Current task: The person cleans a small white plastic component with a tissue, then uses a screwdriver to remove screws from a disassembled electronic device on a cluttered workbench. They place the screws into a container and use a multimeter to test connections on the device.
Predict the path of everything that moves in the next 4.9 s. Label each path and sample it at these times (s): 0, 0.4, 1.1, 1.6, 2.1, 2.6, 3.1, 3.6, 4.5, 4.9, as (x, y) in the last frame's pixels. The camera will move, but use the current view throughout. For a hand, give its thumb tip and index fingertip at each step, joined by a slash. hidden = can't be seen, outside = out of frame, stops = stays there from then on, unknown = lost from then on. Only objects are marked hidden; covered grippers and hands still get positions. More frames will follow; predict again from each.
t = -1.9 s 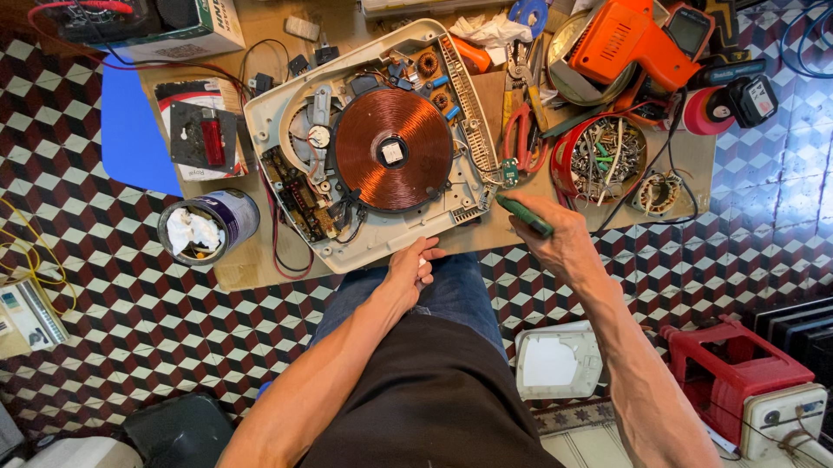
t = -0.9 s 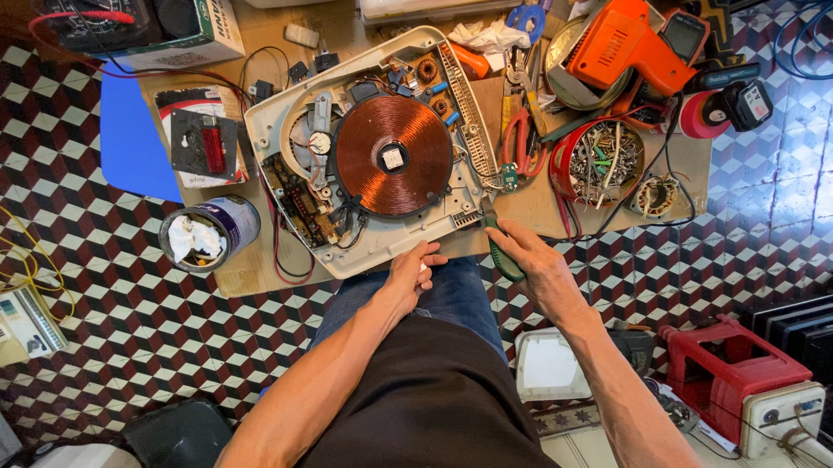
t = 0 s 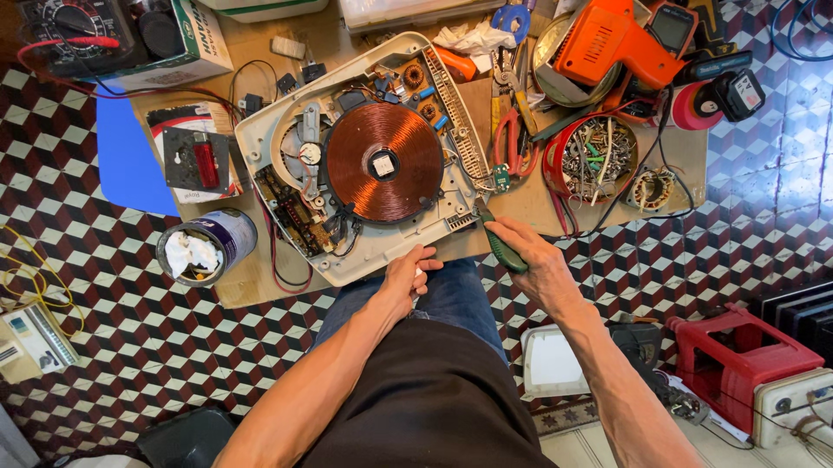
green-handled utility knife: (500, 243) (514, 215) (534, 226) (524, 237) (532, 226) (529, 236) (573, 201) (586, 167) (647, 137) (647, 137)
left hand: (418, 247)/(433, 252) (418, 247)/(432, 253) (417, 248)/(431, 254) (416, 247)/(429, 255) (415, 247)/(427, 257) (416, 249)/(429, 259) (446, 263)/(459, 247) (431, 249)/(442, 247) (433, 255)/(429, 246) (427, 245)/(431, 239)
right hand: (500, 255)/(490, 220) (501, 215)/(502, 202) (521, 220)/(527, 207) (517, 234)/(523, 221) (525, 227)/(529, 212) (525, 233)/(530, 222) (600, 193)/(581, 189) (613, 163)/(596, 162) (537, 117)/(527, 121) (529, 119)/(523, 122)

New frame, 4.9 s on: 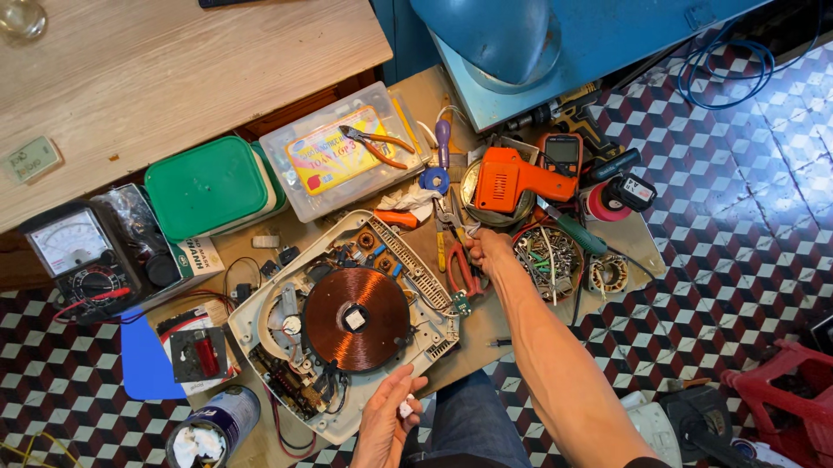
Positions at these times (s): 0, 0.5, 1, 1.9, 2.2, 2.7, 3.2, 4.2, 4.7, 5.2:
crumpled white tissue: (406, 408) (405, 408) (411, 391) (433, 379) (456, 385) (500, 394) (492, 374) (423, 368) (405, 323) (415, 323)
long metal forceps: hidden hidden hidden (490, 361) (488, 358) (525, 353) (525, 375) (468, 385) (445, 352) (449, 360)
yellow-handled snips: (448, 230) (456, 239) (456, 239) (456, 239) (456, 239) (456, 239) (456, 239) (446, 230) (458, 271) (468, 261)
left hand: (402, 379)/(409, 369) (406, 375)/(416, 368) (404, 375)/(420, 355) (418, 368)/(432, 351) (440, 384)/(446, 358) (494, 395)/(477, 372) (475, 370)/(482, 358) (411, 367)/(404, 347) (396, 318)/(396, 299) (407, 314)/(408, 300)
right hand: (477, 233)/(472, 237) (473, 243)/(470, 246) (499, 228)/(489, 234) (489, 363)/(482, 356) (482, 372)/(476, 362) (510, 376)/(514, 367) (510, 383)/(505, 373) (454, 242)/(463, 234) (476, 278)/(476, 289) (484, 282)/(487, 277)

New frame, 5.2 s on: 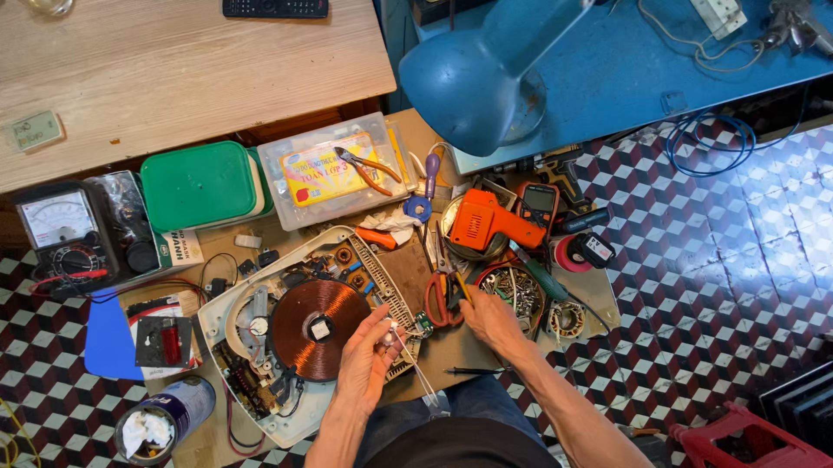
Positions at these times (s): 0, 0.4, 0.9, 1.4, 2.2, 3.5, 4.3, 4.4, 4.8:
crumpled white tissue: (391, 333) (409, 346) (456, 382) (463, 395) (462, 382) (441, 322) (525, 383) (530, 383) (514, 381)
long metal forceps: (418, 372) (412, 398) (464, 435) (469, 448) hidden (447, 375) (544, 439) (557, 448) hidden
motor stator with copper windings: (565, 317) (565, 317) (565, 317) (583, 305) (576, 302) (642, 48) stops
left hand: (383, 323)/(387, 309) (402, 344)/(403, 328) (451, 369)/(448, 358) (455, 378)/(451, 366) (457, 372)/(455, 360) (434, 311)/(438, 309) (517, 364)/(518, 358) (522, 367)/(521, 361) (507, 364)/(507, 356)
right hand: (461, 301)/(466, 296) (558, 312)/(552, 306) (592, 320)/(593, 318) (555, 327)/(601, 297) (550, 312)/(576, 277) (628, 89)/(665, 43) (569, 275)/(589, 218) (571, 274)/(589, 220) (577, 269)/(593, 222)

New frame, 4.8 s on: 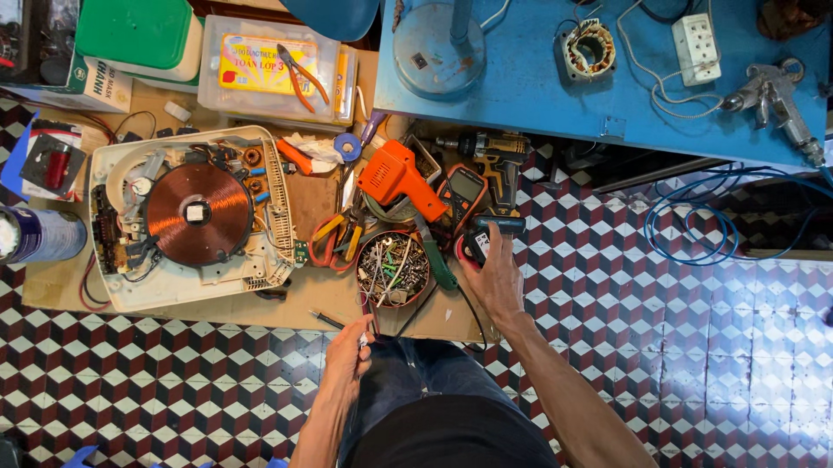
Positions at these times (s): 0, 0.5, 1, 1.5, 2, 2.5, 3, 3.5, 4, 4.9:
crumpled white tissue: (363, 341) (364, 318) hidden hidden hidden hidden (404, 276) (373, 275) (311, 300) hidden
black battery pack with white label: (479, 244) (527, 139) (510, 63) stops
orange soldering gun: (397, 178) (397, 178) (397, 178) (399, 190) (631, 170) (668, 87) stops
jar with pink-red lid: (465, 251) (465, 251) (465, 251) (465, 251) (465, 251) (465, 251) (481, 246) (491, 226) (193, 66) (229, 45)
divided box of small parts: (419, 161) (419, 161) (419, 161) (419, 161) (419, 161) (419, 161) (419, 161) (419, 161) (419, 161) (389, 180)
left hand: (363, 322)/(371, 317) (364, 298)/(370, 295) (346, 273)/(356, 266) (383, 227)/(380, 224) (372, 209)/(376, 218) (389, 232)/(389, 236) (413, 260)/(415, 265) (379, 259)/(387, 261) (320, 283)/(326, 280) (382, 206)/(366, 211)
right hand: (460, 259)/(493, 219) (505, 144)/(542, 110) (460, 173)/(474, 158) (425, 227)/(439, 189) (614, 213)/(638, 207) (638, 126)/(661, 130) (462, 257)/(492, 220) (479, 244)/(513, 203) (192, 92)/(191, 25) (457, 260)/(469, 243)

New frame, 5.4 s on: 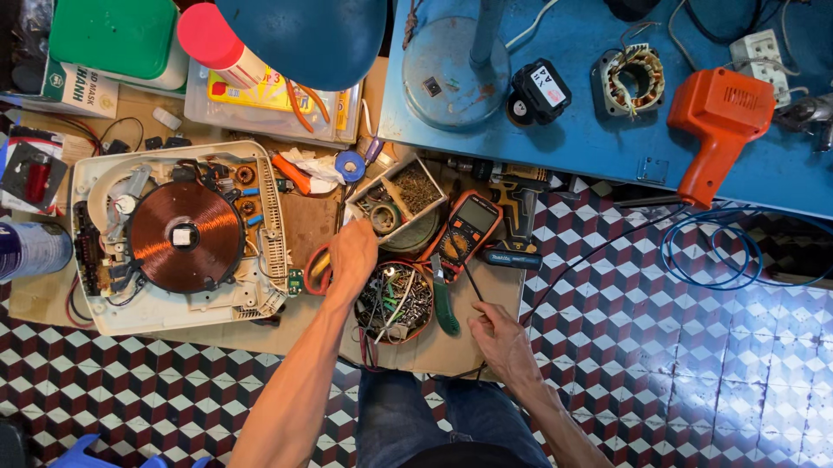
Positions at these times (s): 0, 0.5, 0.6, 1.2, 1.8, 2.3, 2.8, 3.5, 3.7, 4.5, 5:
divided box of small parts: (397, 199) (270, 210) (265, 217) (267, 211) (291, 204) (371, 203) (387, 193) stops
round tin lid, red picture top and gold underside: (410, 227) (406, 211) (403, 210) (407, 198) (484, 276) (489, 281) (489, 276) (432, 182) stops
round red tin of screws: (394, 302) (394, 302) (394, 302) (394, 302) (394, 302) (394, 302) (394, 302) (394, 302) (394, 302) (411, 296) (436, 317)
left hand: (368, 221)/(366, 236) (253, 257)/(269, 272) (248, 264)/(266, 280) (255, 254)/(275, 270) (271, 244)/(289, 263) (356, 235)/(363, 252) (411, 248)/(415, 250) (345, 287)/(346, 298) (344, 291)/(342, 296) (382, 342)/(365, 337) (357, 345)/(352, 347)
right hand: (473, 322)/(476, 306) (426, 240)/(433, 224) (404, 226)/(419, 194) (413, 227)/(411, 207) (517, 269)/(515, 257) (522, 284)/(522, 267) (533, 282)/(530, 264) (478, 210)/(493, 182) (466, 268)/(471, 249) (440, 306)/(438, 319) (468, 332)/(462, 340)

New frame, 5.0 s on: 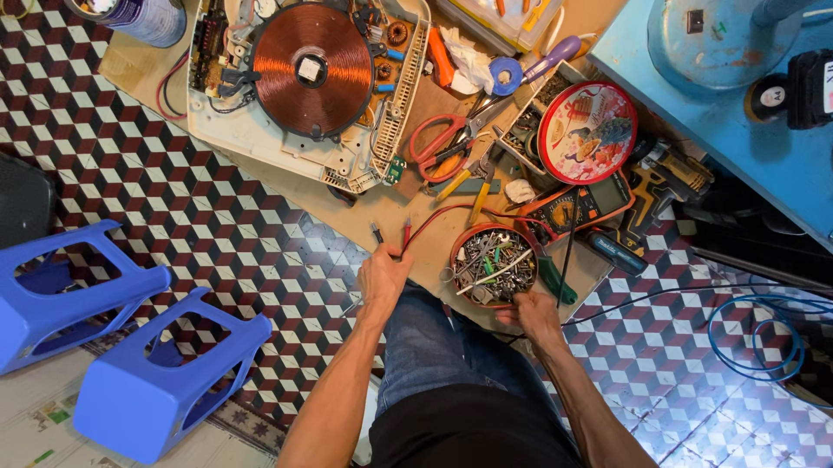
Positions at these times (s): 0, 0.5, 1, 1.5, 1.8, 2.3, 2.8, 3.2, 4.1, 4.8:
crumpled white tissue: hidden hidden (482, 334) (414, 303) (434, 298) (394, 332) hidden hidden hidden hidden
round red tin of screws: (495, 265) (496, 260) (520, 275) (530, 274) stops
orange digital multimeter with leads: (579, 208) (579, 208) (579, 208) (569, 168) (576, 170) (544, 188) (773, 410) outside (795, 157) (817, 97)
left hand: (407, 255)/(397, 255) (409, 270)/(399, 272) (529, 334)/(514, 334) (459, 297)/(450, 297) (474, 298)/(465, 300) (450, 328)/(443, 332) (479, 401)/(464, 389) (715, 434)/(673, 412) (595, 330)/(573, 327) (571, 276)/(554, 278)
right hand: (517, 295)/(504, 299) (515, 294)/(505, 305) (545, 294)/(527, 288) (542, 183)/(557, 190) (550, 175)/(541, 185) (553, 191)/(537, 181) (773, 460)/(755, 396) outside (805, 178)/(777, 164) (818, 130)/(798, 116)

